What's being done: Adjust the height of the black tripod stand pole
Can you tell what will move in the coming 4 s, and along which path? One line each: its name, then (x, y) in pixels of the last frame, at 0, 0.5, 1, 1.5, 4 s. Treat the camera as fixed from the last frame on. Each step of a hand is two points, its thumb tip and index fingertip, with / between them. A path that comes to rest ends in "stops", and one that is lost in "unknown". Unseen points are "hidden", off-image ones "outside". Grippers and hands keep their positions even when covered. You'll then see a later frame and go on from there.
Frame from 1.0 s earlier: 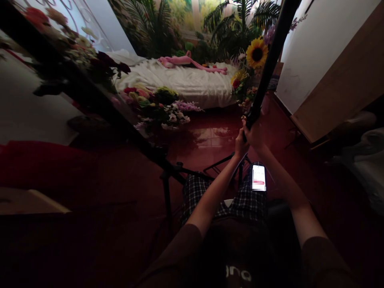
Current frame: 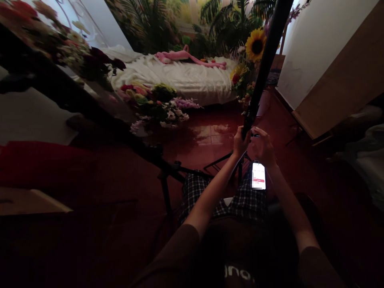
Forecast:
black tripod stand pole: (259, 88) (259, 90) (260, 87) (259, 88) (240, 118)
black tripod stand pole: (105, 119) (105, 119) (105, 119) (105, 119) (94, 104)
left hand: (250, 130)/(247, 128) (250, 130)/(247, 128) (250, 130)/(247, 129) (250, 130)/(247, 129) (136, 147)/(145, 142)
right hand: (253, 142)/(253, 129) (253, 147)/(253, 132) (254, 139)/(251, 128) (255, 137)/(251, 130) (166, 144)/(157, 156)

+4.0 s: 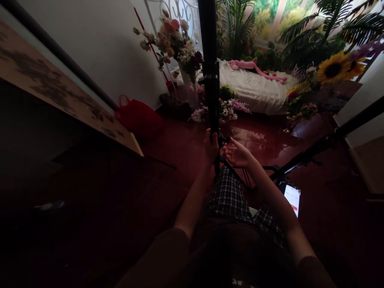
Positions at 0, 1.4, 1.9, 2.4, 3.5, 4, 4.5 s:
left hand: (214, 132)/(217, 131) (216, 132)/(217, 129) (219, 132)/(217, 130) (217, 133)/(217, 128) (216, 133)/(217, 131) (215, 140)/(213, 134) (260, 168)/(255, 159)
right hand: (231, 138)/(225, 146) (198, 91)/(203, 68) (206, 123)/(212, 110) (210, 128)/(215, 115) (224, 139)/(225, 142) (237, 141)/(234, 146) (311, 165)/(306, 164)

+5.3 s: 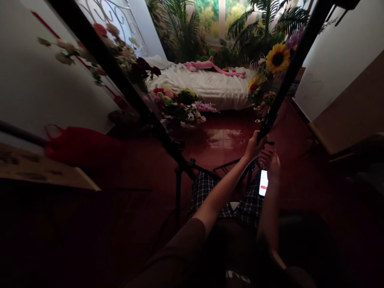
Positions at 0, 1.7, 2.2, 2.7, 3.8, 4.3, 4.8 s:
right hand: (275, 148)/(269, 151) (256, 128)/(264, 121) (263, 101)/(264, 105) unknown

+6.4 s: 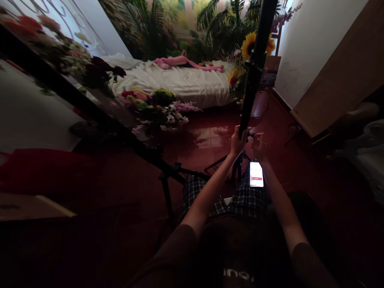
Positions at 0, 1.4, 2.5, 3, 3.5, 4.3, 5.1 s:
black tripod stand pole: (251, 91) (233, 120) stops
black tripod stand pole: (105, 120) (95, 111) (94, 107) (86, 102) (83, 104) (85, 108) (88, 106)
left hand: (246, 130)/(244, 129) (137, 150)/(145, 144) (142, 147)/(144, 143) (141, 148)/(145, 143) (138, 146)/(144, 143) unknown
right hand: (252, 135)/(251, 134) (160, 141)/(162, 156) (113, 153)/(122, 131) (87, 137)/(110, 138) (27, 86)/(67, 78) (153, 154)/(150, 149) (155, 148)/(166, 157)

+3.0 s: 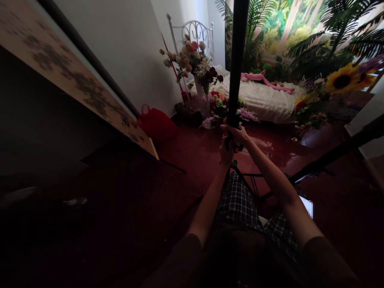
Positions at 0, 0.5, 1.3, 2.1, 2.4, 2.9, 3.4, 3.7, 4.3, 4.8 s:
black tripod stand pole: (339, 152) (339, 152) (339, 152) (339, 152) (339, 152) (339, 152) (339, 152) (369, 135) (361, 130) (361, 130)
black tripod stand pole: (233, 102) (233, 104) (233, 106) (232, 105) (233, 105) (233, 106) (232, 116) stops
right hand: (219, 122)/(225, 127) (221, 89)/(230, 87) (237, 148)/(235, 142) (240, 143)/(240, 152) (241, 140)/(240, 155) (267, 164)/(265, 172) (327, 176)/(320, 181) (338, 178)/(327, 183) (339, 178)/(325, 183) (334, 164)/(327, 178)

